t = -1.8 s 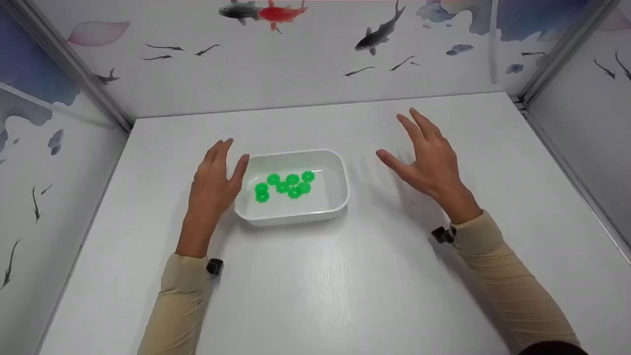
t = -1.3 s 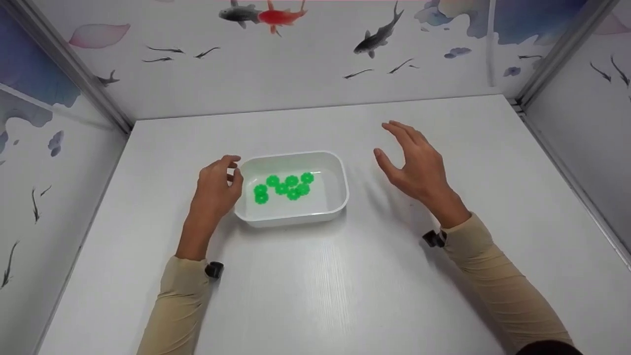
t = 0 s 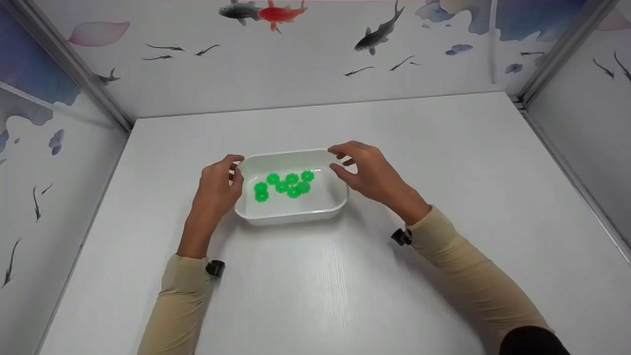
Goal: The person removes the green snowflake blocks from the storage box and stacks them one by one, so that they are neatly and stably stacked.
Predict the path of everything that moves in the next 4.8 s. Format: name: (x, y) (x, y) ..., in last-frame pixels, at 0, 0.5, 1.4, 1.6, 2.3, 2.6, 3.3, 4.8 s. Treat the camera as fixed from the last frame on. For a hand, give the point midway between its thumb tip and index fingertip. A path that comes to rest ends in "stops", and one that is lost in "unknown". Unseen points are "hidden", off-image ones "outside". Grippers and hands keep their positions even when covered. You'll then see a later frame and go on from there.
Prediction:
green snowflake block: (304, 186) (304, 186) (303, 185) (303, 185) (304, 185) (300, 180) (306, 175) (353, 170)
right hand: (335, 162) (314, 178) (305, 189) (305, 189) (306, 189) (302, 185) (308, 178) (355, 174)

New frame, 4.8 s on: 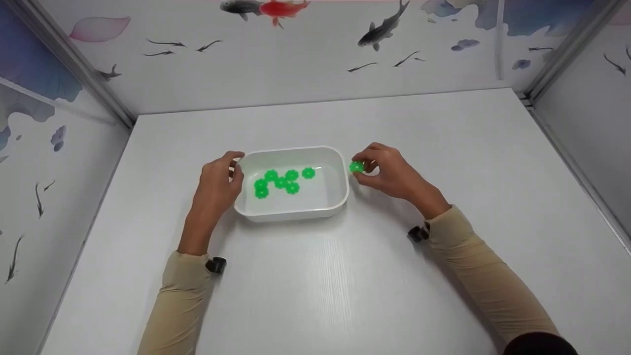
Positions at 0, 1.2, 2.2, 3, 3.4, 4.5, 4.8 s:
green snowflake block: (356, 168) (357, 184) stops
right hand: (358, 172) (359, 188) (355, 170) (330, 160) (321, 164) (313, 172) (314, 175)

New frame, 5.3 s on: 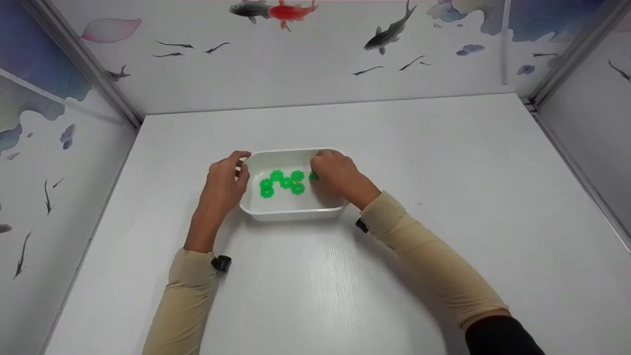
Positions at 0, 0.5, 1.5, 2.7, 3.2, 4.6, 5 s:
green snowflake block: (314, 177) (315, 178) (314, 168) (348, 169) (363, 171) (362, 185) (362, 185)
right hand: (322, 178) (321, 181) (316, 172) (350, 174) (365, 176) (365, 190) (365, 189)

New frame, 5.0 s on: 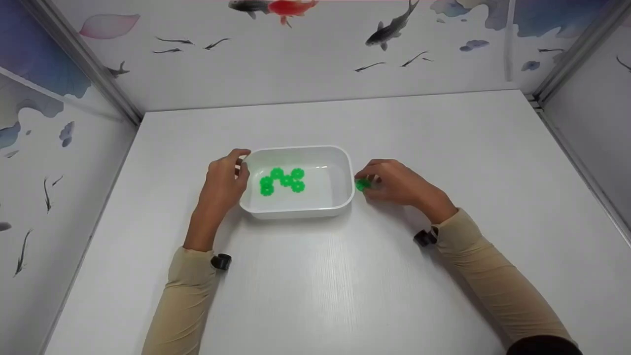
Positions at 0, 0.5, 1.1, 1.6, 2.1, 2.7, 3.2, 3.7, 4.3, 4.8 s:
right hand: (366, 187) (363, 181) (361, 160) (347, 159) (333, 163) (313, 174) (306, 183) (304, 188) stops

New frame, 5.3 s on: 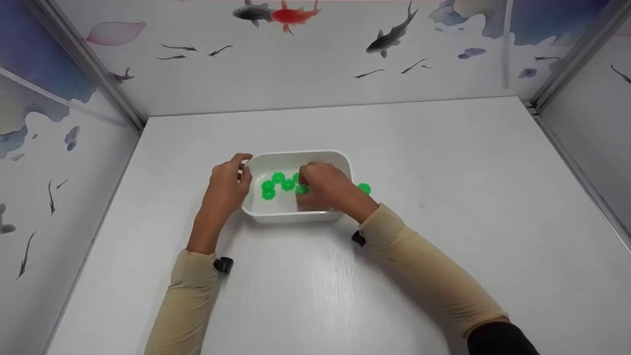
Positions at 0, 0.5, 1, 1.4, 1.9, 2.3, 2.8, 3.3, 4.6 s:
green snowflake block: (302, 189) (309, 183) (321, 179) (329, 181) (338, 178) (352, 176) (364, 182) (365, 186) (365, 187)
right hand: (306, 193) (312, 185) (325, 184) (332, 185) (341, 183) (354, 181) (366, 186) (367, 191) (365, 192)

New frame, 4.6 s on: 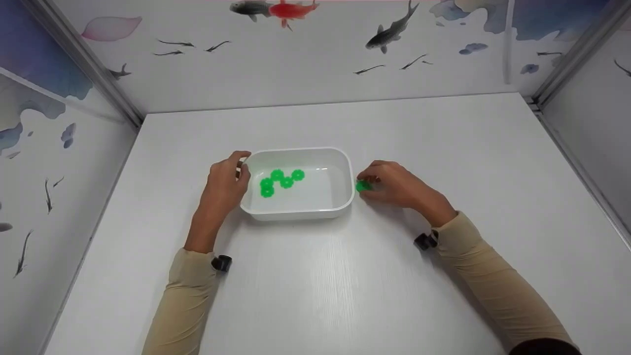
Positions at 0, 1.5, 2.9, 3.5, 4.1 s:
right hand: (365, 190) (351, 160) (304, 176) (300, 179) (303, 182)

